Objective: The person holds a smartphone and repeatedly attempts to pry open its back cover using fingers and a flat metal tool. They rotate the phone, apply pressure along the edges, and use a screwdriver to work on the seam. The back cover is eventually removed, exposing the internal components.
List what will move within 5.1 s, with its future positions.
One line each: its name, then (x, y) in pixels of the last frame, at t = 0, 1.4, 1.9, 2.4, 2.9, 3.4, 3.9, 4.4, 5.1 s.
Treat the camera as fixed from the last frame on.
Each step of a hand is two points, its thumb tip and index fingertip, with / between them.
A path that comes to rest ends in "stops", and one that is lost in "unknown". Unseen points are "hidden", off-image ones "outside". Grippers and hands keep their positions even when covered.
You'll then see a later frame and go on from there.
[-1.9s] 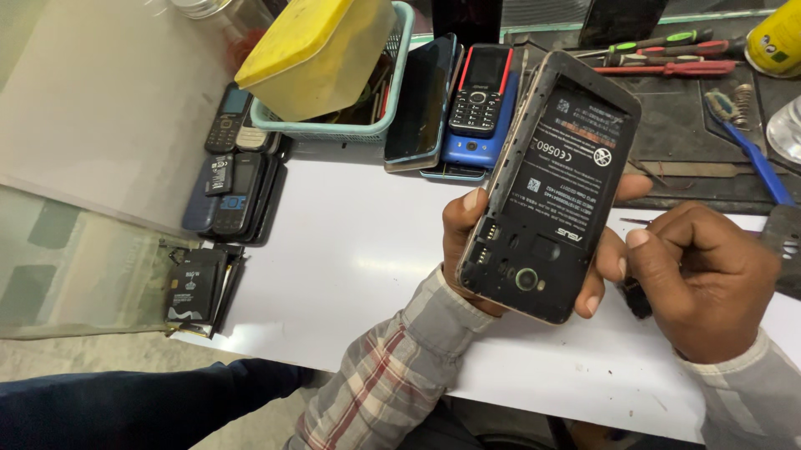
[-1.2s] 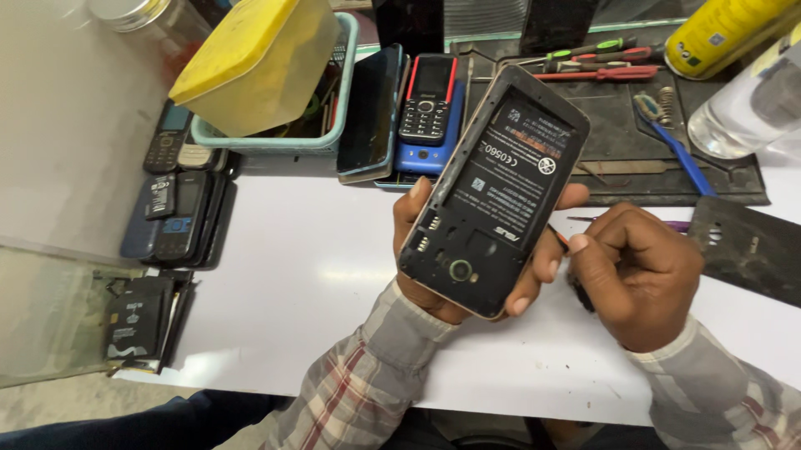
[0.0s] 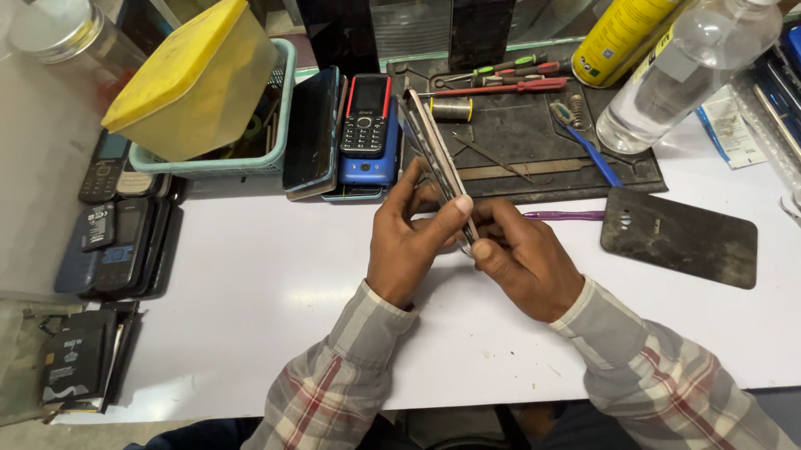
black ASUS smartphone with rose-gold frame: (442, 171) (435, 180) (444, 180) (448, 187) (433, 180) (437, 190) (444, 181) (456, 182) (467, 178)
left hand: (463, 202)/(423, 158) (457, 213)/(433, 157) (464, 216)/(438, 162) (463, 217)/(434, 165) (450, 212)/(451, 184) (394, 208)/(468, 159) (390, 204)/(468, 179) (393, 194)/(475, 170) (401, 187)/(482, 185)
right hand: (478, 246)/(467, 218) (478, 256)/(469, 221) (494, 247)/(474, 242) (496, 243)/(473, 249) (477, 256)/(472, 235) (505, 263)/(492, 224) (511, 259)/(504, 228) (519, 269)/(520, 236) (507, 273)/(517, 236)

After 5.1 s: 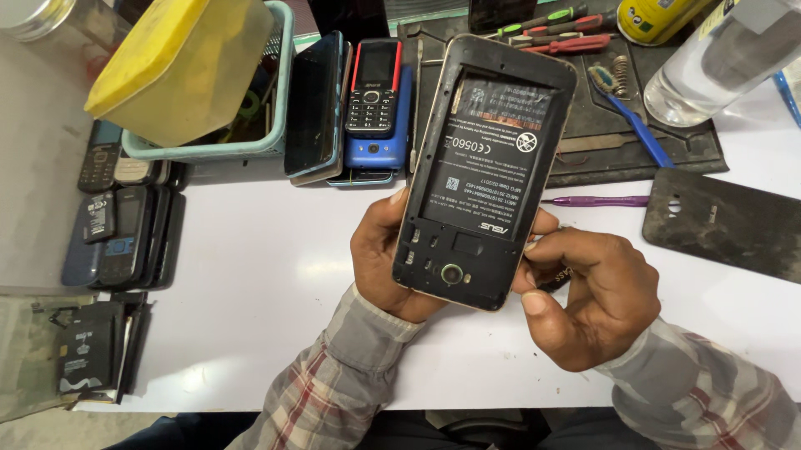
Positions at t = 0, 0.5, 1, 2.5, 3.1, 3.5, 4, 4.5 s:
black ASUS smartphone with rose-gold frame: (486, 172) (490, 167) (476, 169) (451, 160) (472, 173) (460, 165) (459, 175) (449, 177)
left hand: (407, 183)/(504, 180) (412, 177)/(510, 181) (405, 177)/(499, 176) (391, 172)/(476, 169) (399, 181)/(474, 178) (403, 172)/(489, 159) (469, 198)/(457, 152) (427, 209)/(485, 149)
right hand: (531, 286)/(544, 242) (529, 277)/(541, 242) (521, 265)/(535, 231) (505, 244)/(515, 223) (554, 258)/(545, 263) (548, 217)/(555, 246) (496, 245)/(499, 186) (510, 280)/(515, 216)

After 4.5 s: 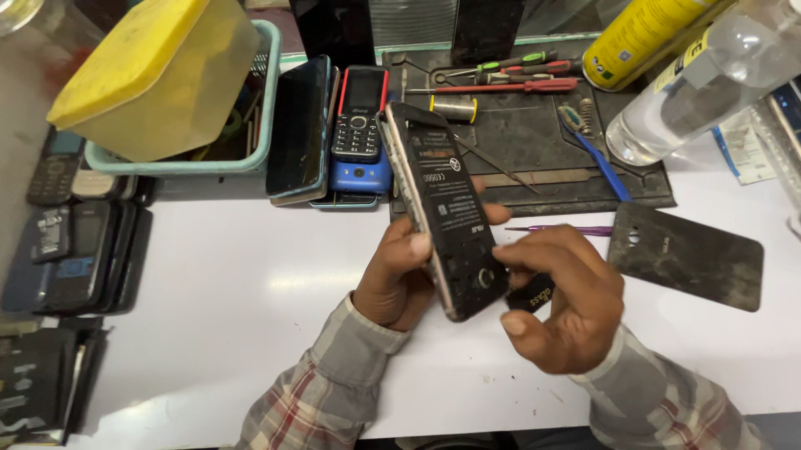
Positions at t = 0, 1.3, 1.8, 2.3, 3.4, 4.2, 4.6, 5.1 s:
black ASUS smartphone with rose-gold frame: (444, 210) (451, 198) (451, 200) (454, 205) (433, 209) (429, 202) (426, 192) (428, 211)
left hand: (428, 243)/(476, 183) (466, 237)/(449, 183) (476, 248)/(438, 187) (477, 240)/(434, 188) (452, 219)/(448, 201) (442, 219)/(447, 210) (442, 210)/(447, 203) (417, 206)/(438, 198)
right hand: (506, 312)/(507, 249) (485, 275)/(477, 232) (466, 277)/(468, 247) (494, 255)/(486, 265) (487, 270)/(491, 282) (490, 275)/(478, 253) (493, 268)/(479, 236) (531, 250)/(528, 242)

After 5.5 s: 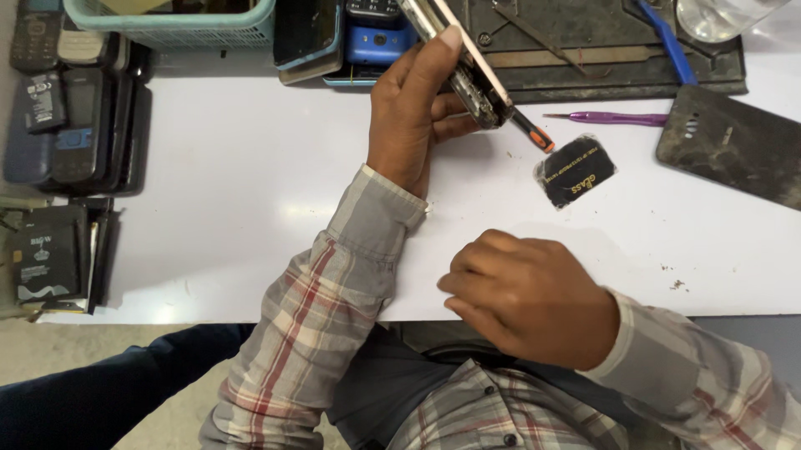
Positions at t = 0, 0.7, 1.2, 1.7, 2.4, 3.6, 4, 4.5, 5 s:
black ASUS smartphone with rose-gold frame: (459, 56) (422, 20) (380, 3) (379, 3) (443, 16) (452, 28) (448, 22) (457, 32) (465, 40)
left hand: (448, 40)/(468, 49) (422, 30)/(452, 35) (360, 10)/(410, 7) (367, 9)/(416, 5) (455, 44)/(469, 42) (450, 42)/(471, 42) (467, 65)/(477, 17) (476, 62)/(478, 31) (480, 54)/(483, 39)
right hand: (455, 309)/(450, 294) (551, 79)/(564, 73) (520, 33)/(522, 23) (523, 16)/(511, 5) (496, 125)/(501, 62) (547, 64)/(519, 52) (498, 125)/(517, 40) (563, 70)/(522, 47) (609, 31)/(532, 80)

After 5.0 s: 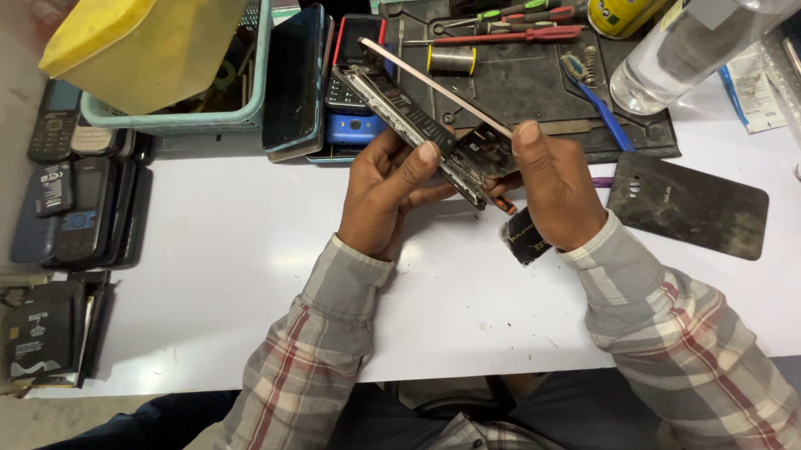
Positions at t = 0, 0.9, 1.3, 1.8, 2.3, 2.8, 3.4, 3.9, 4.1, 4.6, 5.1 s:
black ASUS smartphone with rose-gold frame: (419, 132) (418, 130) (422, 130) (419, 140) (420, 143) (419, 137) (379, 121) (337, 113) (339, 112) (338, 109) (343, 118)
orange and black screwdriver: (501, 201) (501, 201) (501, 201) (501, 201) (501, 201) (501, 201) (501, 201) (501, 201) (501, 201) (501, 201) (469, 212)
left hand: (431, 148)/(437, 128) (425, 139)/(431, 132) (425, 139)/(425, 135) (419, 154)/(432, 128) (417, 163)/(436, 128) (429, 156)/(438, 133) (396, 133)/(402, 121) (351, 122)/(368, 115) (348, 122)/(370, 114) (346, 119)/(369, 111) (351, 129)/(371, 117)
right hand: (532, 129)/(482, 159) (529, 121)/(481, 171) (528, 116)/(477, 161) (512, 143)/(475, 163) (521, 147)/(490, 182) (537, 127)/(491, 178) (503, 151)/(476, 141) (448, 199)/(448, 191) (451, 193)/(458, 186) (451, 120)/(449, 112) (477, 217)/(482, 206)

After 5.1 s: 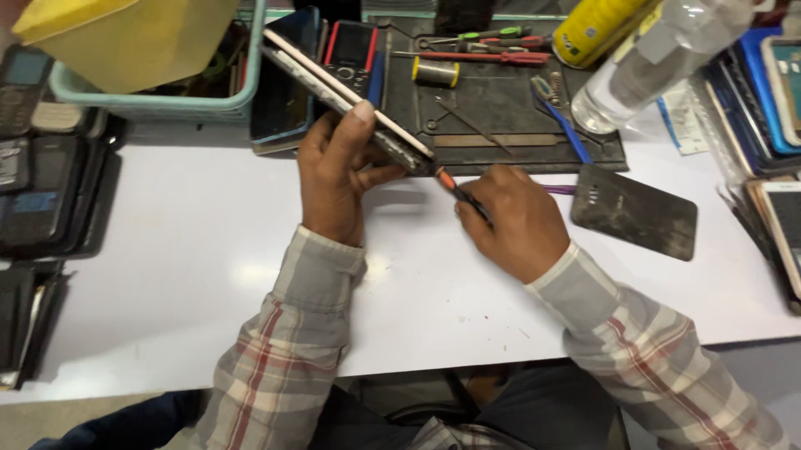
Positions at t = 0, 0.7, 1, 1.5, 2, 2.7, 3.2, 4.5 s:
black ASUS smartphone with rose-gold frame: (350, 103) (361, 113) (412, 135) (432, 165) (464, 191) (464, 195) (479, 180) (464, 185)
orange and black screwdriver: (464, 198) (578, 200) (593, 195) stops
black phone back cover: (633, 211) (677, 186) (677, 179) stops
left hand: (363, 110)/(373, 107) (380, 127)/(385, 118) (427, 155)/(419, 130) (424, 146)/(426, 124) (449, 163)/(446, 143) (447, 173)/(451, 156) (464, 226)/(459, 126) (437, 202)/(430, 114)
right hand: (464, 210)/(468, 200) (575, 207)/(577, 186) (489, 196)/(485, 153) (464, 221)/(458, 162) (484, 201)/(465, 163) (500, 200)/(471, 174) (478, 246)/(484, 147) (474, 227)/(477, 165)

